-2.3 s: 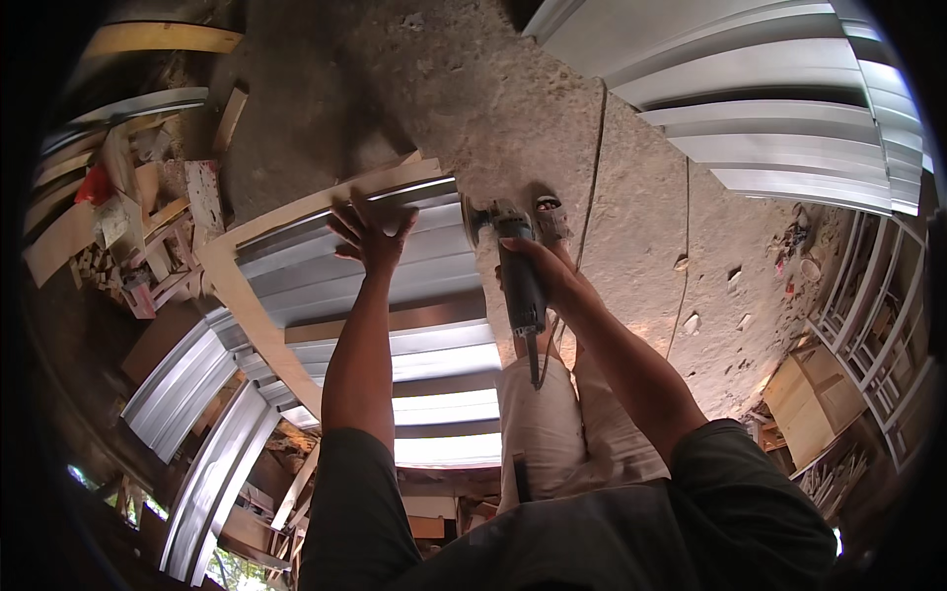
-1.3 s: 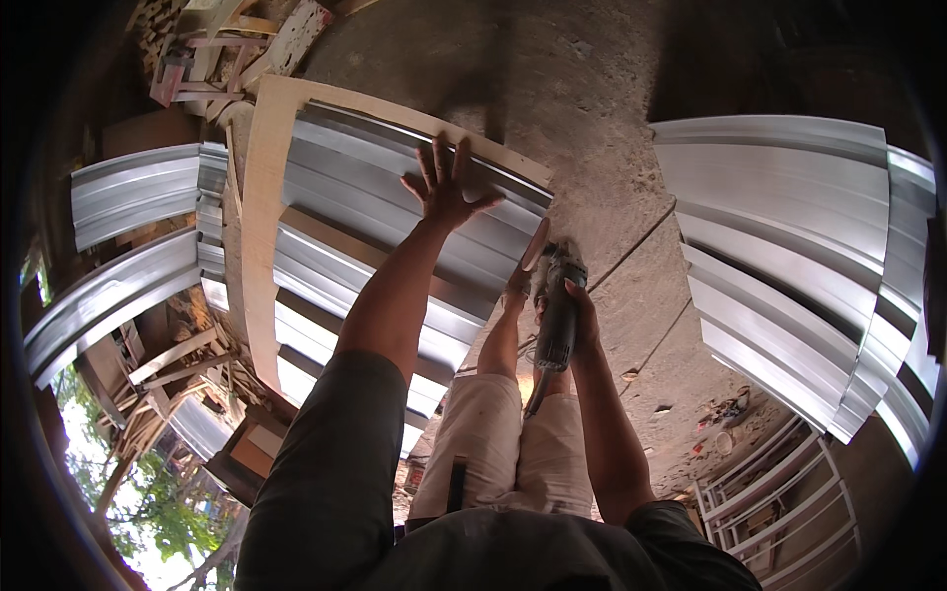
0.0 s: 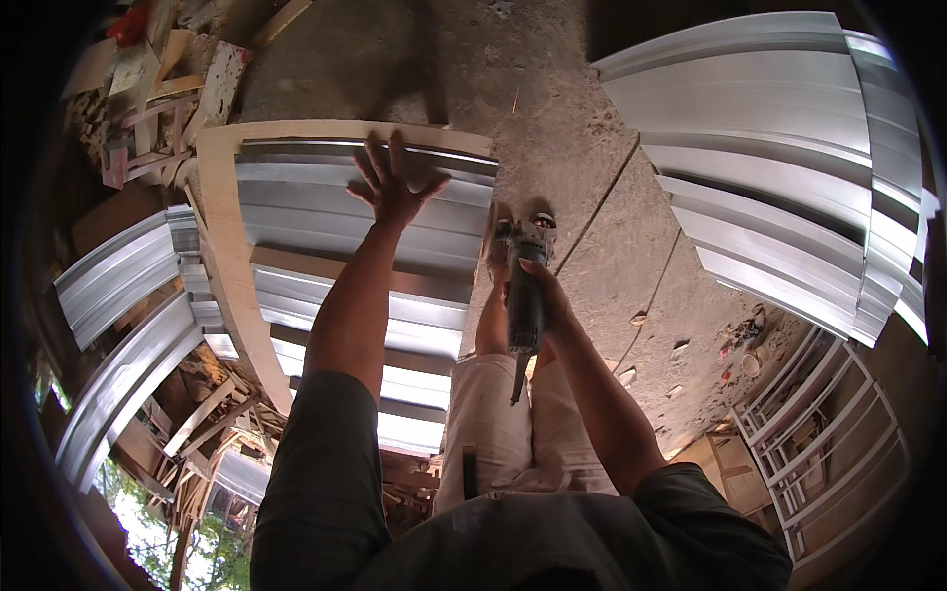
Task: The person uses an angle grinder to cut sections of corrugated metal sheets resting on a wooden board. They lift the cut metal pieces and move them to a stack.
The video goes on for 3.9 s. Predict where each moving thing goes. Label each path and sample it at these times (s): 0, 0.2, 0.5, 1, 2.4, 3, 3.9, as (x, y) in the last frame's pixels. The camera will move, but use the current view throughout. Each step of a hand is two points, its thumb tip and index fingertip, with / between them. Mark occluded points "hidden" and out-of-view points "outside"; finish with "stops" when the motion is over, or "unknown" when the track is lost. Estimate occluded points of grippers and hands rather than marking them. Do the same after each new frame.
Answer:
corded angle grinder: (525, 276) (516, 297) (509, 323) (521, 346) (497, 346) (487, 375) (493, 369)
left hand: (448, 183)/(393, 134) (441, 186)/(386, 137) (442, 185)/(390, 135) (435, 211)/(385, 156) (432, 293)/(395, 241) unknown
right hand: (527, 261)/(511, 272) (518, 283)/(505, 289) (506, 312)/(492, 322) (522, 332)/(506, 343) (498, 330)/(485, 337) (487, 366)/(476, 371) (493, 356)/(479, 356)

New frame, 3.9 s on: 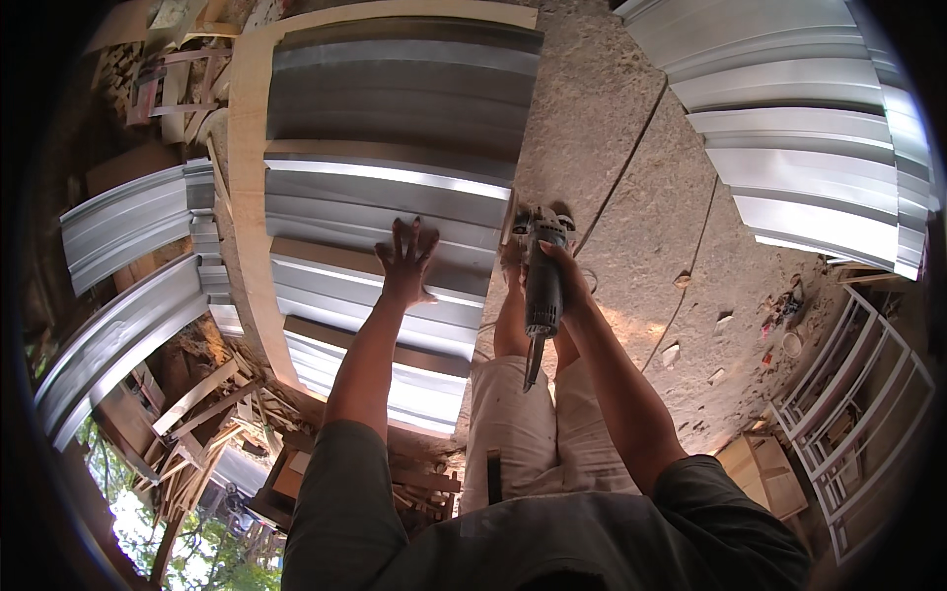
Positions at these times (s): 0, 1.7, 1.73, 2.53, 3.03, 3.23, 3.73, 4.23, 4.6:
corded angle grinder: (545, 267) (528, 313) (528, 313) (521, 346) (518, 338) (514, 348) (516, 375) (515, 364) (510, 370)
right hand: (545, 244)/(526, 253) (530, 296)/(512, 313) (529, 298)/(511, 315) (524, 328)/(507, 341) (519, 318)/(503, 332) (513, 334)/(499, 344) (520, 361)/(507, 367) (515, 352)/(502, 358) (514, 355)/(498, 363)

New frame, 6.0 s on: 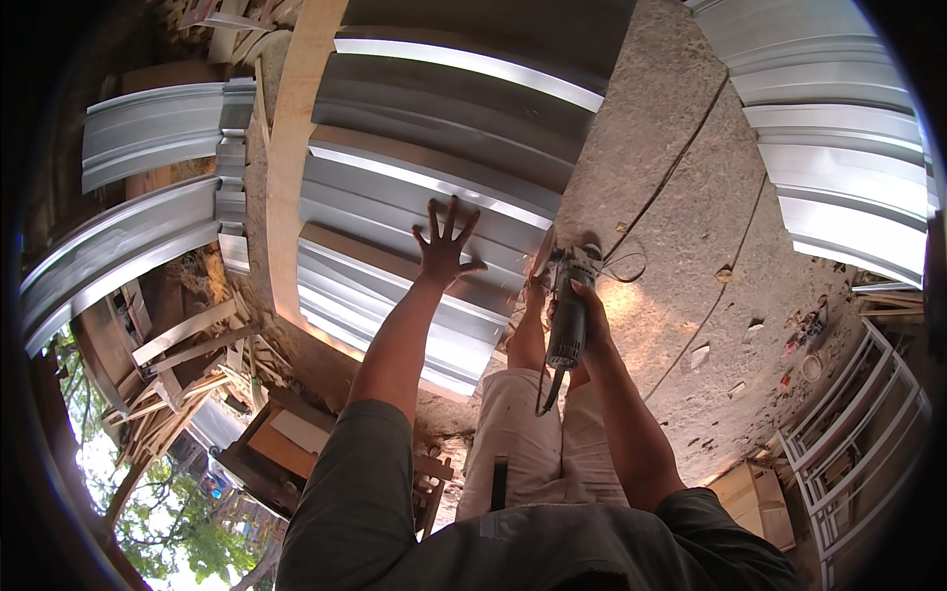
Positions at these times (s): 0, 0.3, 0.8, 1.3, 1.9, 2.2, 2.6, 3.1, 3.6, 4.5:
corded angle grinder: (570, 300) (567, 308) (557, 327) (548, 342) (545, 363) (556, 360) (532, 371) (520, 397) (536, 387) (518, 390)
right hand: (577, 283)/(561, 291) (573, 291)/(558, 296) (564, 309)/(546, 317) (553, 326)/(538, 335) (552, 347)/(535, 353) (564, 345)/(548, 350) (536, 358)/(520, 365) (524, 387)/(511, 391) (542, 377)/(528, 378) (523, 377)/(508, 377)

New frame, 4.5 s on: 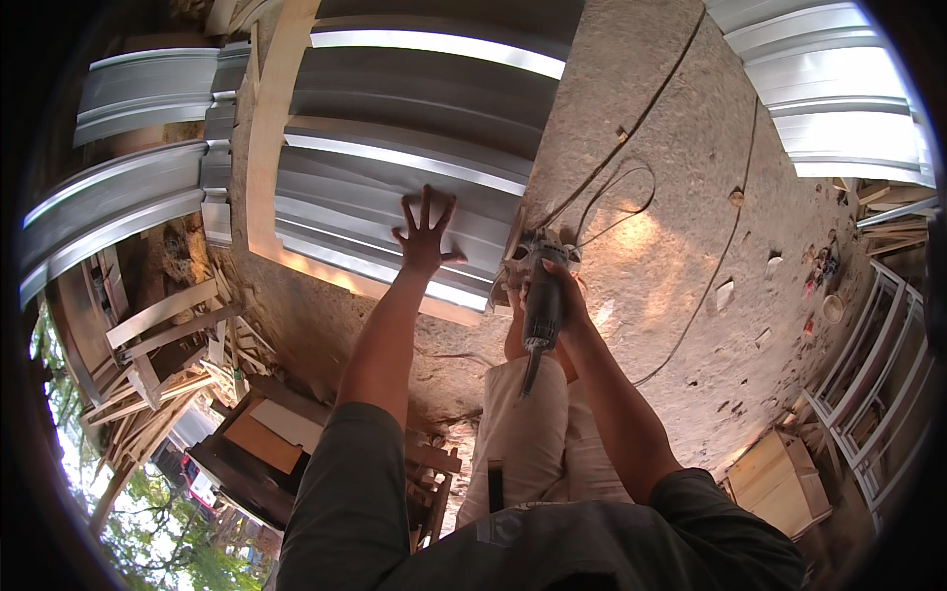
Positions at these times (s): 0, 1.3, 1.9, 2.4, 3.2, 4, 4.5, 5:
corded angle grinder: (545, 284) (550, 293) (573, 322) (534, 332) (523, 352) (519, 362) stops
left hand: (462, 264)/(454, 200) (468, 258)/(459, 195) (462, 282)/(462, 223) (465, 282)/(461, 220) unknown
right hand: (550, 260)/(529, 269) (557, 272)/(539, 282) (582, 306)/(563, 307) (539, 316)/(524, 321) (526, 340)/(522, 335) (525, 345)/(514, 348) (521, 345)/(514, 344) (518, 346)/(518, 333)

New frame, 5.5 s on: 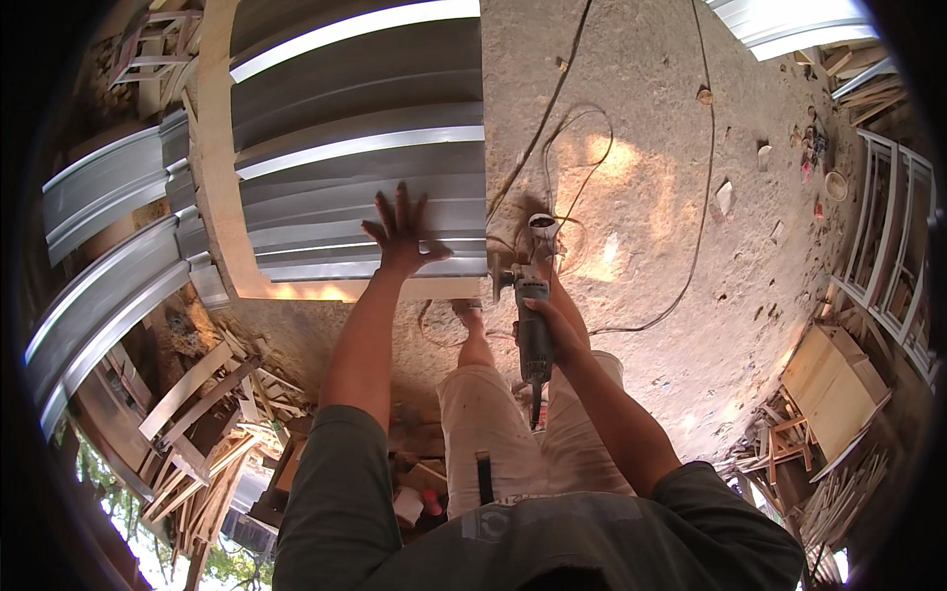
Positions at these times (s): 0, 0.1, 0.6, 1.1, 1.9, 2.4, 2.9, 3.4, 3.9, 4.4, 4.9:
corded angle grinder: (531, 316) (533, 312) (530, 308) (524, 297) (520, 203) (521, 265) (517, 324) (551, 320) (580, 306) (573, 313) (687, 337)
left hand: (448, 257)/(423, 196) (446, 257)/(420, 196) (449, 257)/(423, 194) (445, 257)/(419, 197) (441, 258)/(410, 197) (443, 255)/(413, 196) (440, 255)/(412, 194) (446, 255)/(418, 193) (450, 250)/(415, 196) (445, 280)/(397, 250) (460, 421)/(444, 417)
right hand: (531, 298)/(520, 311) (533, 297)/(522, 307) (528, 288)/(520, 298) (522, 280)/(518, 278) (514, 180)/(504, 195) (517, 244)/(505, 256) (512, 309)/(501, 318) (567, 299)/(543, 315) (601, 286)/(570, 291) (586, 291)/(561, 300) (701, 321)/(675, 324)

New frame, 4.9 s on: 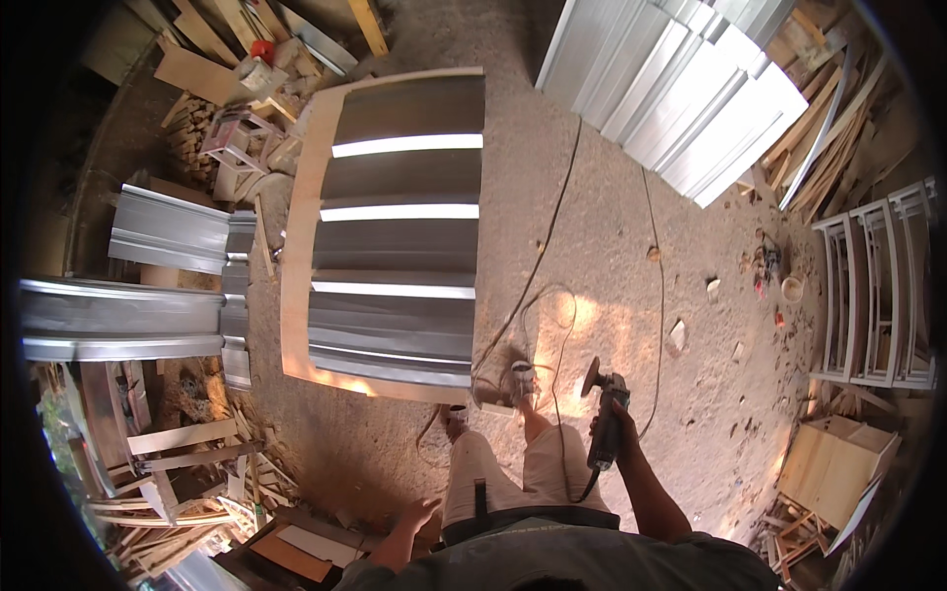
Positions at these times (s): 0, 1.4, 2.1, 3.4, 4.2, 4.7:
corded angle grinder: (610, 414) (704, 160) (634, 29) (539, 48) (514, 150) (512, 153)
left hand: (444, 496)/(431, 498) (433, 214)/(433, 229) (539, 222)/(540, 237) (511, 145)/(494, 160) (434, 195)/(399, 199) (435, 196)/(400, 198)
right hand: (617, 400)/(601, 407) (725, 144)/(697, 150) (635, 15)/(625, 23) (535, 49)/(537, 52) (530, 157)/(519, 137) (530, 161)/(516, 140)

